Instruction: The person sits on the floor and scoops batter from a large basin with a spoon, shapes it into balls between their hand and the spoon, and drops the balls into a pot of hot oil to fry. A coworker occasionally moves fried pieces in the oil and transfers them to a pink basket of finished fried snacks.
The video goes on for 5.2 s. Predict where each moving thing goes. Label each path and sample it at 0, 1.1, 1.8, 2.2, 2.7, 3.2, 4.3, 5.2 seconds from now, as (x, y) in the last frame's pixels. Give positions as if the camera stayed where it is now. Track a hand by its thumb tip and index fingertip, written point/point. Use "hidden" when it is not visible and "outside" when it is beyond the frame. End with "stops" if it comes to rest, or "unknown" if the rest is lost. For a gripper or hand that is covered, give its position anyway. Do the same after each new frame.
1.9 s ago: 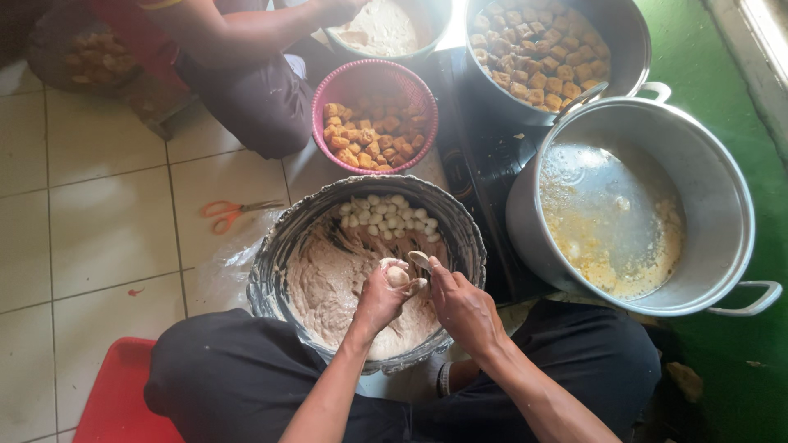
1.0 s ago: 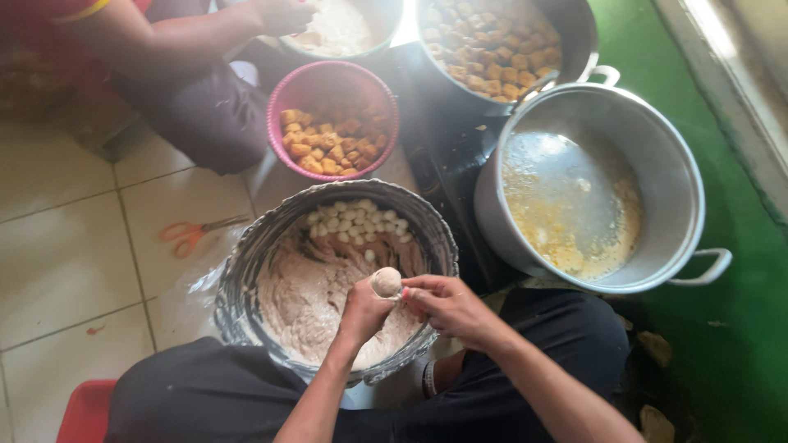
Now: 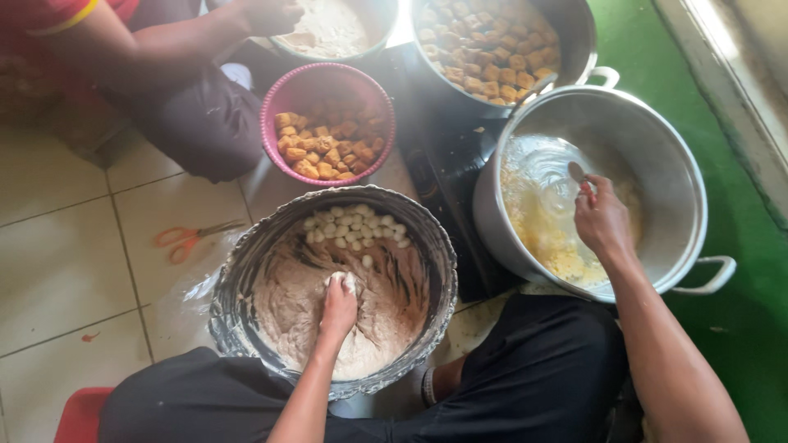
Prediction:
metal spoon with red handle: (582, 182) (360, 282) (415, 263) (384, 271) (368, 275) (374, 267) (372, 274) (368, 264)
pale batter ball: hidden hidden hidden (362, 295) (347, 280) (347, 281) (344, 300) (336, 278)
left hand: (353, 271)/(351, 267) (399, 301)/(395, 292) (395, 339)/(392, 326) (385, 296)/(374, 280) (370, 282)/(356, 272) (364, 269)/(359, 270) (365, 296)/(358, 286) (355, 275)/(345, 267)
right hand: (579, 190)/(588, 175) (400, 327)/(381, 286) (419, 279)/(419, 263) (388, 285)/(391, 267) (377, 293)/(375, 266) (383, 285)/(381, 258) (373, 285)/(372, 263) (376, 284)/(373, 255)

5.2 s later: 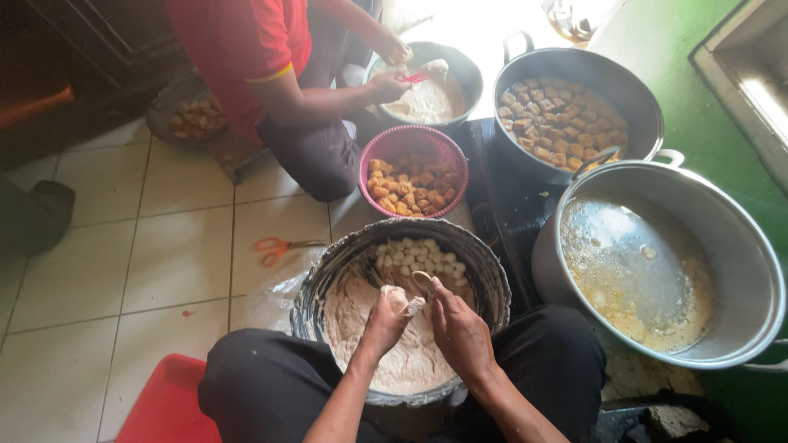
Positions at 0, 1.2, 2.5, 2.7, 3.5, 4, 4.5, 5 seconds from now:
metal spoon with red handle: (428, 285) (420, 297) (426, 290) (431, 285) (425, 301) (585, 242) (600, 230) (608, 225)
pale batter ball: (396, 299) (412, 361) (401, 296) (403, 296) (415, 298) (572, 223) hidden hidden
left hand: (413, 299)/(405, 291) (427, 365)/(423, 350) (423, 300)/(413, 292) (424, 299)/(413, 293) (428, 303)/(422, 298) (409, 319)/(402, 322) (398, 308)/(394, 306) (381, 277)/(386, 269)
right hand: (433, 305)/(435, 279) (425, 312)/(426, 290) (431, 307)/(432, 282) (433, 304)/(435, 281) (429, 313)/(427, 296) (583, 241)/(576, 236) (600, 228)/(601, 215) (606, 232)/(614, 219)

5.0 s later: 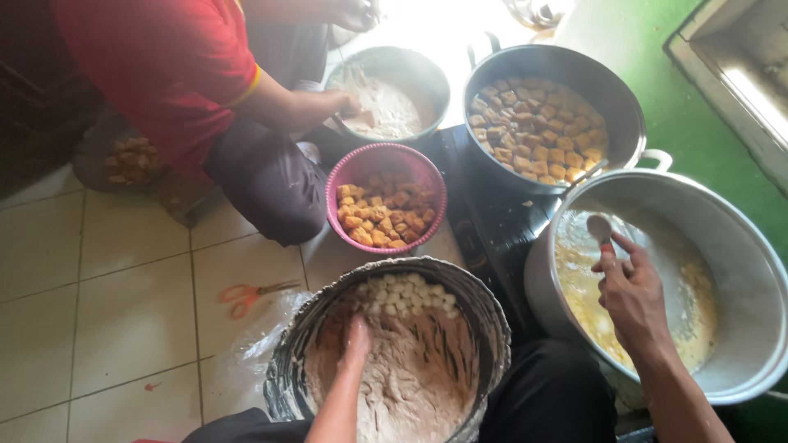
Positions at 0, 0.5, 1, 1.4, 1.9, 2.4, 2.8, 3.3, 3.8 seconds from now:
metal spoon with red handle: (605, 241) (434, 313) (431, 336) (417, 343) (420, 355) (622, 254) (627, 264) (652, 256) (431, 331)
pale batter ball: hidden hidden (408, 352) (397, 345) (405, 346) (609, 242) hidden hidden hidden
left hand: (365, 315)/(370, 304) (433, 395)/(438, 387) (425, 357)/(414, 337) (417, 350)/(407, 338) (422, 350)/(414, 342) (400, 357)/(388, 364) (397, 354)/(388, 356) (402, 338)/(411, 327) (425, 410)/(419, 409)
right hand: (604, 250)/(610, 233) (448, 329)/(440, 305) (434, 351)/(432, 323) (425, 364)/(422, 336) (423, 365)/(417, 350) (616, 255)/(609, 252) (629, 262)/(632, 254) (649, 274)/(652, 260) (439, 348)/(432, 332)

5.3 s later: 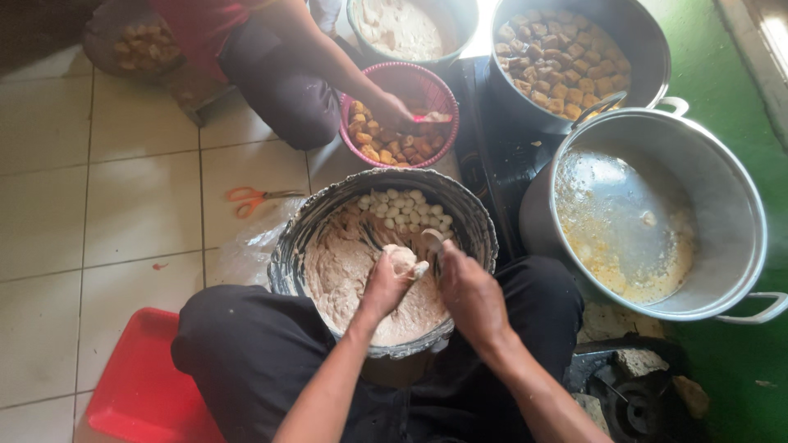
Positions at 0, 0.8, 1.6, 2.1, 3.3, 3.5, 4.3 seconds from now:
metal spoon with red handle: (438, 245) (425, 250) (421, 253) (426, 261) (635, 190) (654, 188) (469, 225)
pale batter ball: (401, 258) (401, 300) (403, 260) (414, 257) hidden hidden hidden
left hand: (416, 266)/(406, 259) (412, 303)/(412, 287) (424, 266)/(416, 254) (429, 266)/(423, 260) (403, 248)/(401, 244) (411, 243)/(416, 230) (433, 327)/(432, 316)
right hand: (443, 262)/(445, 244) (431, 266)/(431, 246) (428, 276)/(429, 250) (426, 270)/(425, 258) (636, 194)/(639, 186) (649, 193)/(664, 175) (471, 243)/(471, 215)

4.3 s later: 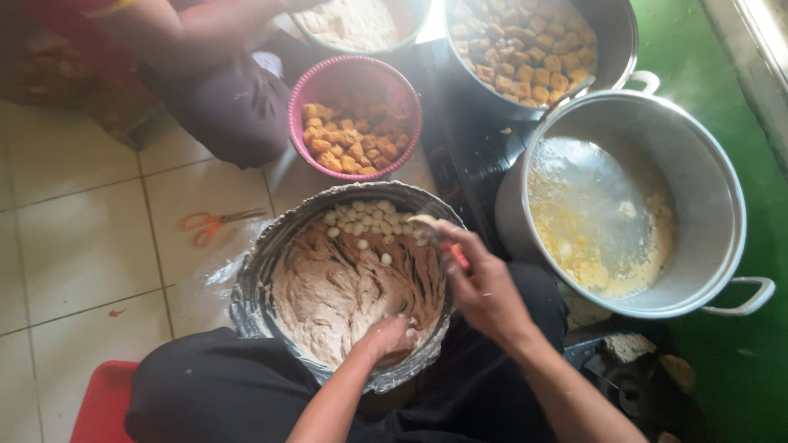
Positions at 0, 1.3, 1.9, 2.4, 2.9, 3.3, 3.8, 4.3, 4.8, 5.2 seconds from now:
metal spoon with red handle: (443, 239) (398, 288) (599, 209) (611, 204) (536, 218) (390, 281) (398, 273) (396, 273) (397, 278) (519, 226)
pale batter ball: hidden (380, 279) (582, 199) hidden hidden hidden hidden hidden hidden hidden
pale batter ball: hidden hidden hidden hidden hidden hidden (376, 278) (377, 277) (385, 274) (503, 204)
left hand: (421, 336)/(419, 323) (399, 284)/(393, 275) (366, 282)/(355, 288) (362, 272)/(355, 270) (394, 278)/(397, 282) (395, 343)/(398, 328) (394, 284)/(385, 269) (397, 281)/(388, 267) (402, 279)/(394, 273) (376, 283)/(372, 284)
right hand: (448, 259)/(445, 227) (398, 295)/(392, 282) (591, 205)/(592, 198) (603, 202)/(606, 190) (540, 240)/(540, 212) (391, 295)/(386, 269) (406, 297)/(403, 268) (402, 293)/(399, 265) (402, 294)/(400, 277) (528, 231)/(519, 225)

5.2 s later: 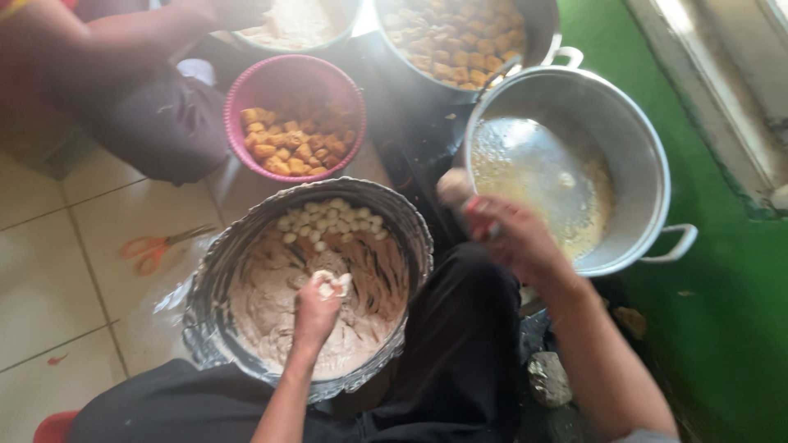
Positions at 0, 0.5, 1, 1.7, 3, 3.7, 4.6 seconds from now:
metal spoon with red handle: (470, 207) (555, 184) (571, 170) (411, 233) (360, 276) (365, 270) (355, 276)
pale batter ball: hidden hidden hidden hidden (342, 283) (342, 275) (349, 308)
left hand: (340, 283)/(337, 285) (326, 286)/(322, 286) (306, 256)/(300, 243) (367, 315)/(364, 307) (363, 286)/(355, 277) (355, 282)/(344, 272) (363, 310)/(359, 296)
right hand: (479, 210)/(470, 206) (551, 189)/(560, 177) (569, 178)/(583, 163) (424, 258)/(422, 234) (372, 297)/(368, 270) (376, 284)/(375, 264) (367, 296)/(362, 273)

